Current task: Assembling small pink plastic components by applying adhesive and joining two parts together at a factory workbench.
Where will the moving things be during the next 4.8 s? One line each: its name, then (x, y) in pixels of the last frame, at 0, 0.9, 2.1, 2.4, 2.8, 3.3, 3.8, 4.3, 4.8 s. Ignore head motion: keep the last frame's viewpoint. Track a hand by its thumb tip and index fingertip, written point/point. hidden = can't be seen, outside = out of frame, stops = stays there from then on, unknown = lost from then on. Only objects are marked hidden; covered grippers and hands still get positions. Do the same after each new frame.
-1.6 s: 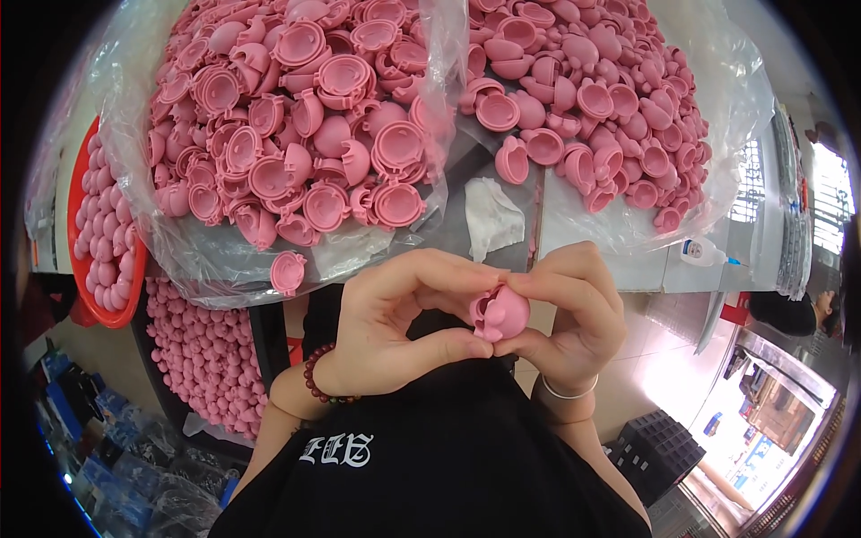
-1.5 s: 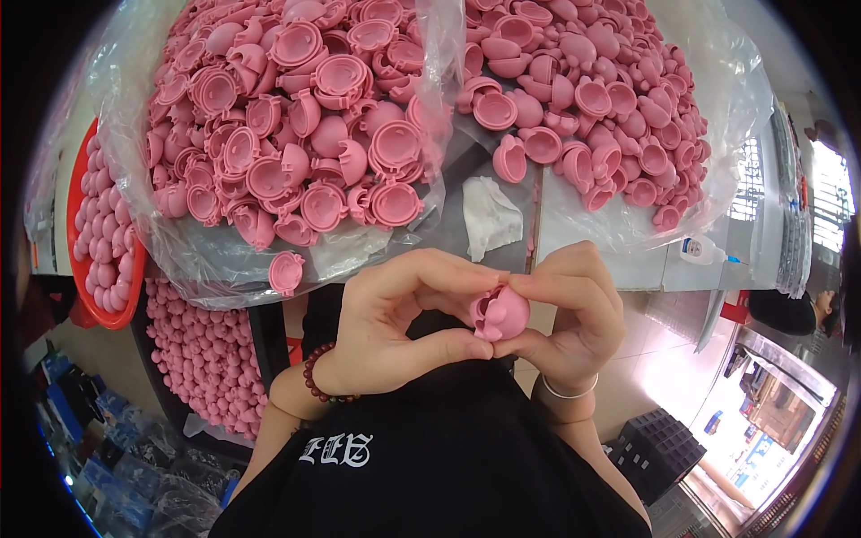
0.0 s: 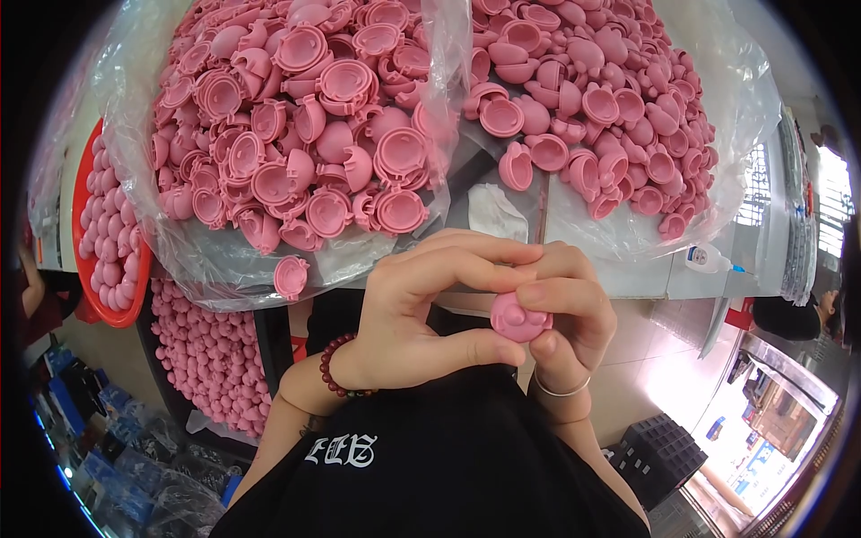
glue bottle with blue nozzle: (708, 258) (708, 258) (527, 234) (558, 284) (495, 291) (568, 251) (592, 268) (519, 308) (518, 337)
white tissue: (496, 214) (496, 214) (488, 230) (472, 267) (459, 256) (495, 221) stops
pink rimmed half-shell: (511, 319) (512, 326) (431, 293) (449, 300) (226, 268) (105, 246) hidden hidden hidden
pink domed cap piece: (523, 316) (523, 328) (435, 289) (453, 296) (229, 264) (107, 243) hidden hidden hidden
pink rimmed half-shell: (291, 276) (291, 276) (291, 276) (291, 276) (291, 276) (291, 276) (296, 272) (292, 292) (425, 313)
left hand: (512, 359)/(517, 285) (506, 363)/(518, 293) (460, 336)/(428, 259) (465, 339)/(446, 265) (439, 290)/(441, 253) (122, 239)/(103, 231) (294, 294)/(273, 274) (310, 318)/(283, 302) (419, 347)/(407, 275)
right hand: (524, 339)/(520, 290) (580, 335)/(597, 275) (513, 255)/(528, 224) (589, 312)/(550, 249) (469, 324)/(485, 264) (564, 256)/(559, 216) (608, 285)/(588, 225) (542, 339)/(494, 272) (529, 374)/(491, 302)

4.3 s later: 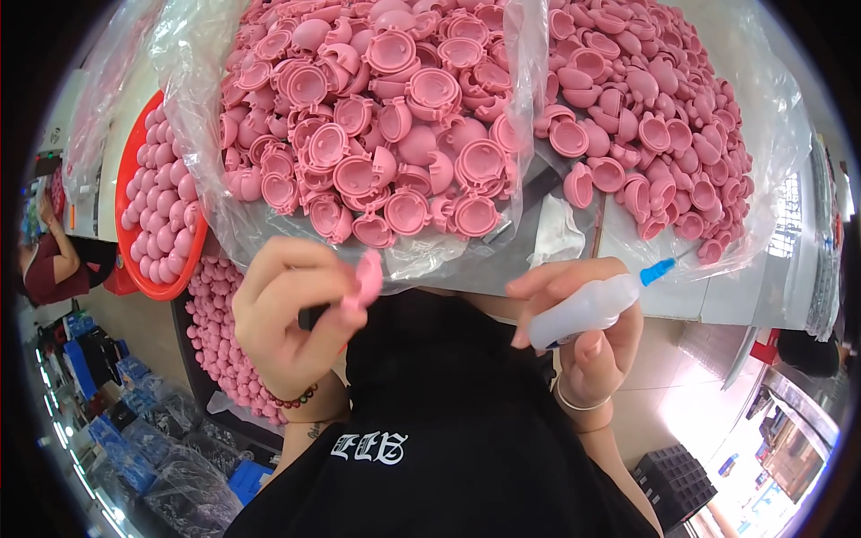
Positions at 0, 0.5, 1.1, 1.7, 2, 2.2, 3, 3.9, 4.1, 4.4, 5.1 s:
glue bottle with blue nozzle: (587, 309) (585, 334) (677, 349) (622, 406) (633, 400) (629, 399) (628, 417) (741, 288) stops
pink rimmed half-shell: (367, 280) (494, 311) (525, 328) (530, 323) (531, 327) (529, 327) (518, 322) (516, 323) (510, 319) (522, 318) (541, 325)
pink domed cap piece: hidden hidden (651, 226) (651, 226) (651, 226) (651, 226) (651, 226) (651, 226) (659, 249) (627, 272) (558, 330)
left hand: (384, 306)/(359, 288) (488, 342)/(483, 275) (508, 366)/(517, 283) (513, 358)/(519, 278) (513, 365)/(525, 287) (511, 369)/(524, 291) (512, 371)/(510, 285) (494, 367)/(508, 281) (491, 365)/(502, 277) (500, 359)/(514, 272) (531, 357)/(549, 295)
right hand: (603, 338)/(559, 279) (588, 370)/(558, 305) (673, 427)/(704, 292) (583, 478)/(600, 357) (622, 481)/(622, 346) (626, 481)/(624, 342) (626, 488)/(633, 370) (649, 238)/(683, 220) (648, 257)/(671, 228) (627, 291)/(643, 257) (546, 342)/(571, 310)

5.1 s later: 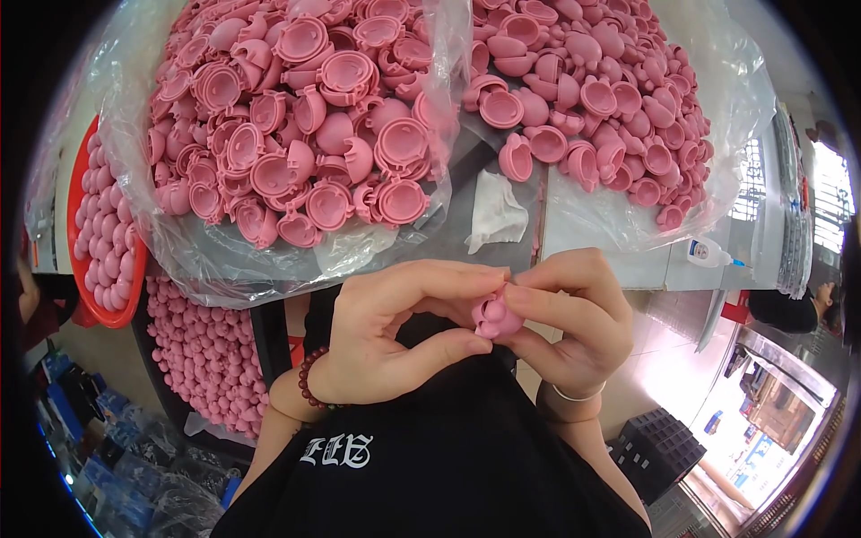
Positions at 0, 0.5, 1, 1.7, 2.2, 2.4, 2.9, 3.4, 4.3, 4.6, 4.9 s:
glue bottle with blue nozzle: (708, 253) (708, 253) (708, 253) (603, 260) (651, 270) (656, 275) (654, 288) (641, 298) (646, 324) (594, 407) (584, 401)
pink rimmed half-shell: (486, 312) (471, 298) (437, 297) (373, 354) (102, 218) hidden hidden hidden hidden hidden hidden
pink domed cap piece: (503, 316) (477, 291) (441, 289) (376, 346) (105, 213) hidden hidden hidden hidden hidden hidden
pink rimmed half-shell: (206, 202) (206, 202) (206, 202) (206, 202) (206, 202) (206, 202) (196, 202) (153, 202) (463, 289) (470, 295) (471, 298)
left hand: (479, 347)/(489, 279) (488, 350)/(475, 262) (465, 350)/(449, 248) (376, 413)/(383, 312) (106, 216)/(89, 194) (120, 190)/(107, 155) (229, 203)/(205, 194) (187, 197)/(179, 193) (446, 334)/(448, 236) (469, 348)/(450, 241) (470, 354)/(451, 250)
right hand: (494, 330)/(514, 295) (505, 347)/(545, 282) (725, 276)/(733, 279) (596, 279)/(592, 232) (653, 291)/(634, 237) (657, 297)/(639, 243) (659, 306)/(642, 246) (640, 316)/(624, 254) (660, 400)/(659, 280) (576, 501)/(579, 362) (557, 490)/(562, 358)

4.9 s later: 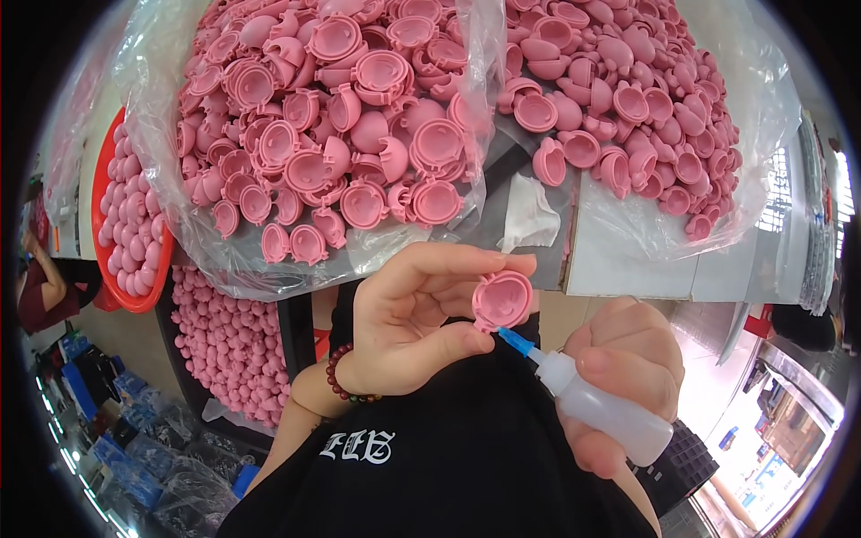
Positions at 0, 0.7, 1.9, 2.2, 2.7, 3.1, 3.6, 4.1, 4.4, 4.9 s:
glue bottle with blue nozzle: (605, 408) (621, 395) (733, 264) (733, 264) (733, 264) (733, 264) (733, 264) (733, 264) (741, 274) (553, 243)
pink rimmed half-shell: (502, 300) (505, 315) (480, 294) (486, 303) (505, 298) (522, 316) (521, 299) (520, 300) (484, 325) (459, 330)
pink domed cap piece: (674, 200) (674, 200) (674, 200) (696, 211) (612, 259) (551, 316) (530, 283) (526, 290) (483, 315) (455, 326)
left hand: (497, 355)/(484, 252) (499, 376)/(490, 276) (470, 342)/(462, 255) (470, 353)/(464, 261) (494, 348)/(488, 251) (520, 361)/(522, 287) (526, 352)/(526, 261) (528, 343)/(530, 274) (472, 384)/(493, 281) (458, 397)/(473, 298)
right hand: (571, 494)/(587, 364) (620, 487)/(624, 337) (731, 267)/(754, 278) (666, 216)/(681, 195) (594, 284)/(614, 246) (531, 333)/(559, 297) (537, 324)/(552, 322) (746, 291)/(757, 297) (735, 255)/(738, 250) (549, 250)/(569, 230)

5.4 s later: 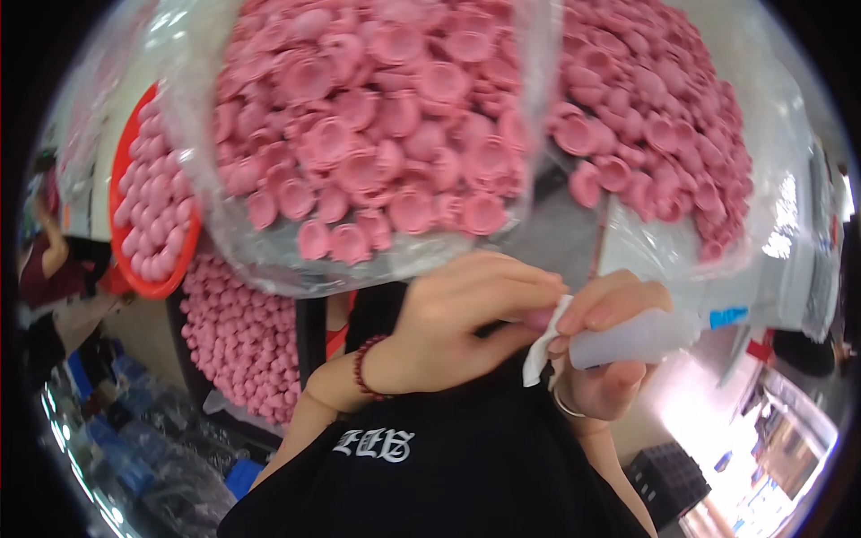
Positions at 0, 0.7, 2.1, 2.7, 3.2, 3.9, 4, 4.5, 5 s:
glue bottle with blue nozzle: (635, 338) (642, 293) (666, 334) (604, 369) (677, 317) (645, 402) (651, 400) (660, 389) (649, 404)
white tissue: (545, 343) (572, 232) stops
pink rimmed half-shell: (261, 208) (261, 208) (261, 208) (531, 335) (539, 320) (539, 314) (539, 314) (541, 320) (523, 315)
left hand: (530, 325)/(549, 294) (220, 191)/(203, 158) (252, 228)/(231, 206) (530, 368)/(527, 318) (540, 378)/(548, 277) (540, 364)/(543, 272) (542, 368)/(540, 271) (538, 380)/(542, 281) (527, 374)/(521, 280)
right hand: (637, 381)/(603, 314) (649, 301)/(629, 257) (670, 346)/(652, 297) (582, 428)/(578, 337) (678, 354)/(697, 265) (632, 490)/(626, 358) (639, 489)/(633, 356) (661, 475)/(653, 340) (632, 481)/(638, 362)

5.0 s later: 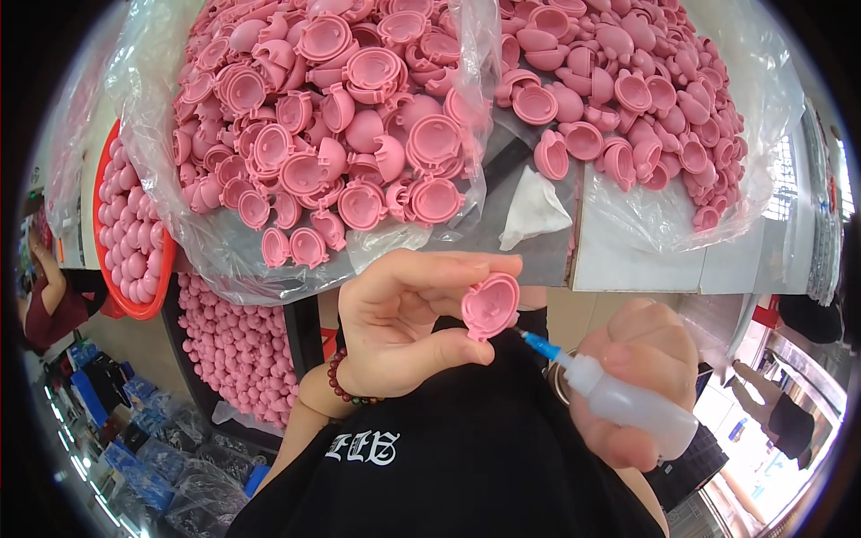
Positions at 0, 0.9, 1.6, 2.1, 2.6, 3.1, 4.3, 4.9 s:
glue bottle with blue nozzle: (630, 403) (740, 254) stops
pink rimmed half-shell: (491, 305) (452, 293) (457, 304) (520, 314) (518, 314) (522, 321) (545, 327) (500, 357)
pink domed cap piece: hidden hidden (603, 254) (579, 337) (537, 312) (533, 318) (555, 326) (497, 352)
left hand: (488, 374)/(470, 271) (439, 345)/(463, 236) (443, 361)/(458, 242) (519, 380)/(514, 283) (524, 378)/(518, 285) (527, 348)/(540, 274) (540, 363)/(548, 292) (486, 431)/(511, 336)
right hand: (613, 490)/(614, 355) (742, 245)/(774, 258) (612, 273)/(623, 238) (554, 355)/(597, 292) (524, 324)/(541, 284) (517, 343)/(529, 291) (581, 377)/(603, 270) (740, 243)/(749, 247)

